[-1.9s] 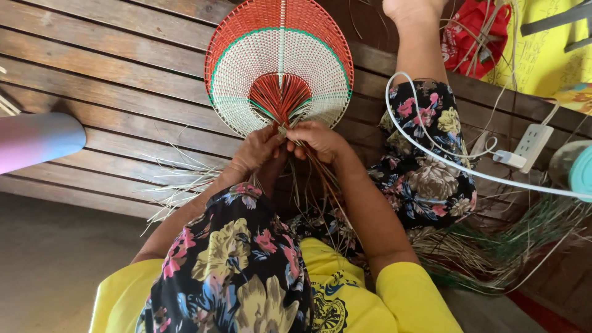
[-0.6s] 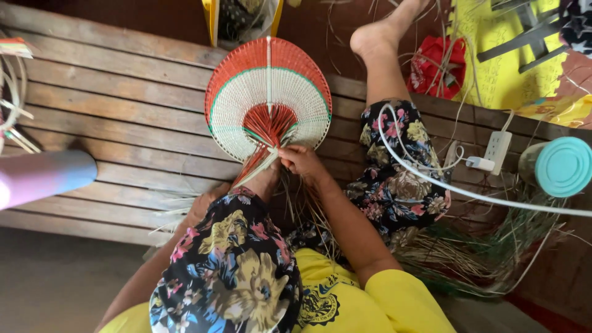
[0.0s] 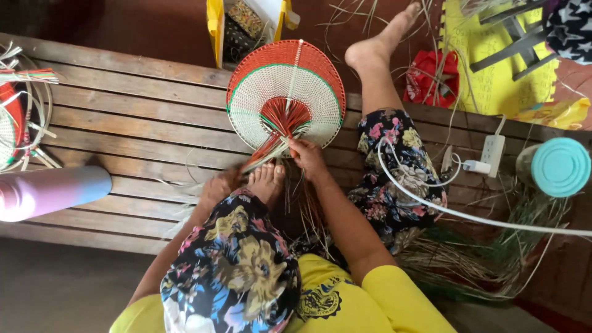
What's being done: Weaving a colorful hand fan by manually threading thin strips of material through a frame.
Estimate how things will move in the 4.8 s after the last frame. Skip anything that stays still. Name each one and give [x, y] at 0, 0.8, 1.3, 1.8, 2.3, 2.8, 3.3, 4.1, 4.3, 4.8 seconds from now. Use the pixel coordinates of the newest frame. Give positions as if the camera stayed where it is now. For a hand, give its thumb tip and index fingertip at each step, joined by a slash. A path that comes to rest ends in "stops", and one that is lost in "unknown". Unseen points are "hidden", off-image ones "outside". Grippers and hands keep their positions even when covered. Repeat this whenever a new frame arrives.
left hand: [244, 176]/[237, 177] [272, 136]/[264, 136] [268, 139]/[269, 139] [268, 141]/[274, 144] [269, 145]/[271, 146] [270, 148]/[275, 146] [268, 157]/[271, 156] [276, 157]/[268, 156] [285, 160]/[274, 164] [221, 204]/[221, 197]
right hand: [288, 140]/[290, 144] [284, 142]/[286, 150] [285, 142]/[289, 149] [284, 148]/[287, 150] [285, 153]/[287, 152] [283, 152]/[285, 152] [280, 150]/[284, 153] stops

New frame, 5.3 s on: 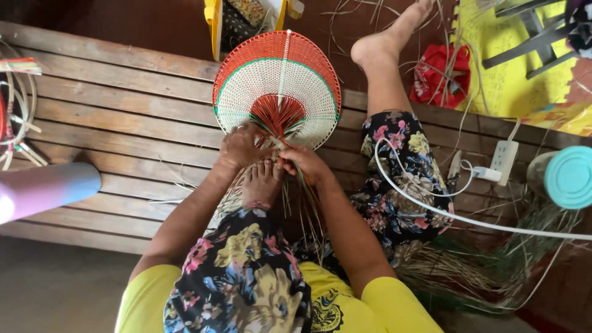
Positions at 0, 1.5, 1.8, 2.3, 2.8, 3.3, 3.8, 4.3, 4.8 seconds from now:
left hand: [276, 153]/[260, 136] [261, 140]/[253, 139] [279, 156]/[265, 144] [274, 148]/[273, 149] [280, 141]/[273, 137] [281, 144]/[277, 144] [271, 123]/[269, 141] [271, 119]/[273, 135] [287, 140]/[281, 138]
right hand: [278, 152]/[278, 156] [283, 147]/[282, 155] [279, 149]/[277, 156] [278, 154]/[279, 162] [285, 166]/[289, 176] [321, 179]/[328, 172] [288, 143]/[288, 149] [280, 143]/[281, 143] [284, 145]/[283, 147]

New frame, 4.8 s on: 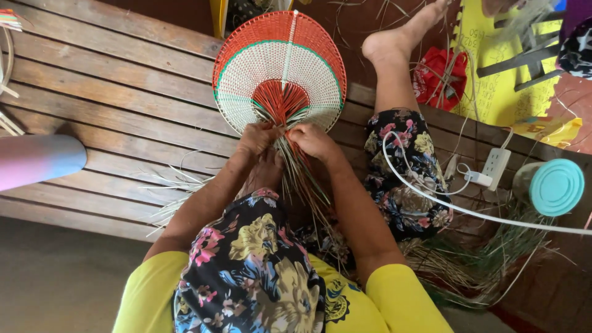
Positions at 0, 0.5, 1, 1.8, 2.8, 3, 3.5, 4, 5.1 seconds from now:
left hand: [292, 131]/[284, 129] [293, 128]/[284, 124] [273, 115]/[280, 130] [282, 142]/[283, 138] [279, 135]/[277, 128] [280, 135]/[279, 128] [282, 135]/[280, 131] [280, 136]/[276, 133] [272, 130]/[272, 130]
right hand: [289, 136]/[288, 137] [287, 137]/[289, 138] [276, 141]/[281, 134] [277, 128]/[279, 134] [278, 139]/[281, 138] [282, 142]/[286, 141] [278, 133]/[281, 134] [277, 132]/[284, 138] [279, 139]/[284, 141]

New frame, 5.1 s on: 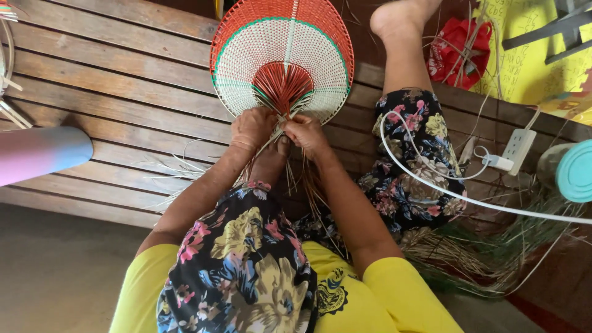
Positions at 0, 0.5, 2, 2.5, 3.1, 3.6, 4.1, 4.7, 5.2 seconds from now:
left hand: [275, 117]/[275, 117] [271, 117]/[274, 115] [286, 138]/[287, 137] [274, 128]/[278, 131] [281, 113]/[280, 114] [277, 126]/[277, 122] [280, 126]/[282, 128] stops
right hand: [281, 126]/[287, 128] [282, 124]/[286, 127] [279, 125]/[276, 116] [279, 128]/[282, 122] [277, 131]/[280, 120] [276, 132]/[280, 119] [280, 130]/[281, 123] [280, 133]/[284, 123] [280, 132]/[280, 130]

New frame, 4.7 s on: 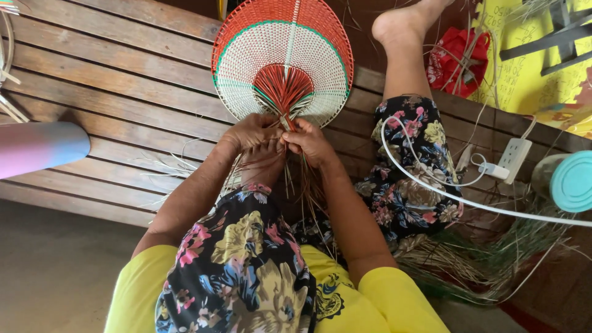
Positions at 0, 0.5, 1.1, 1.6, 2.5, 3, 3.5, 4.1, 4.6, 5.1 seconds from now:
left hand: [281, 130]/[282, 130] [284, 128]/[283, 130] [278, 125]/[280, 134] [283, 119]/[283, 115] [280, 125]/[282, 121] stops
right hand: [280, 136]/[284, 125] [279, 134]/[279, 132] [277, 133]/[277, 141] [283, 145]/[288, 158] [287, 138]/[278, 135] [290, 130]/[285, 125] [282, 134]/[288, 126] [284, 139]/[283, 133] [281, 139]/[286, 144] [250, 74]/[243, 89]

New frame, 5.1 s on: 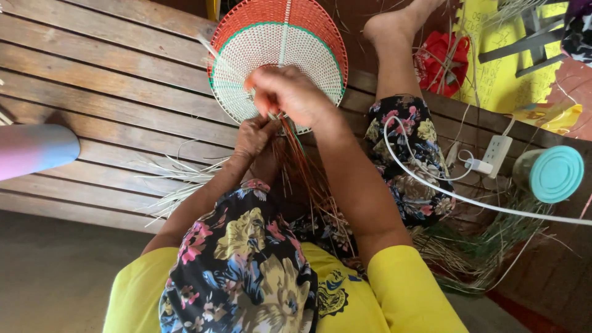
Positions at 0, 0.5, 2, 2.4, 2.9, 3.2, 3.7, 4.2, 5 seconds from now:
right hand: [254, 76]/[247, 91] [285, 129]/[283, 114] [280, 124]/[281, 120] [288, 131]/[287, 129] [283, 139]/[287, 137] [285, 119]/[283, 121] [286, 125]/[287, 123] [288, 125]/[287, 127] [254, 159]/[254, 170]

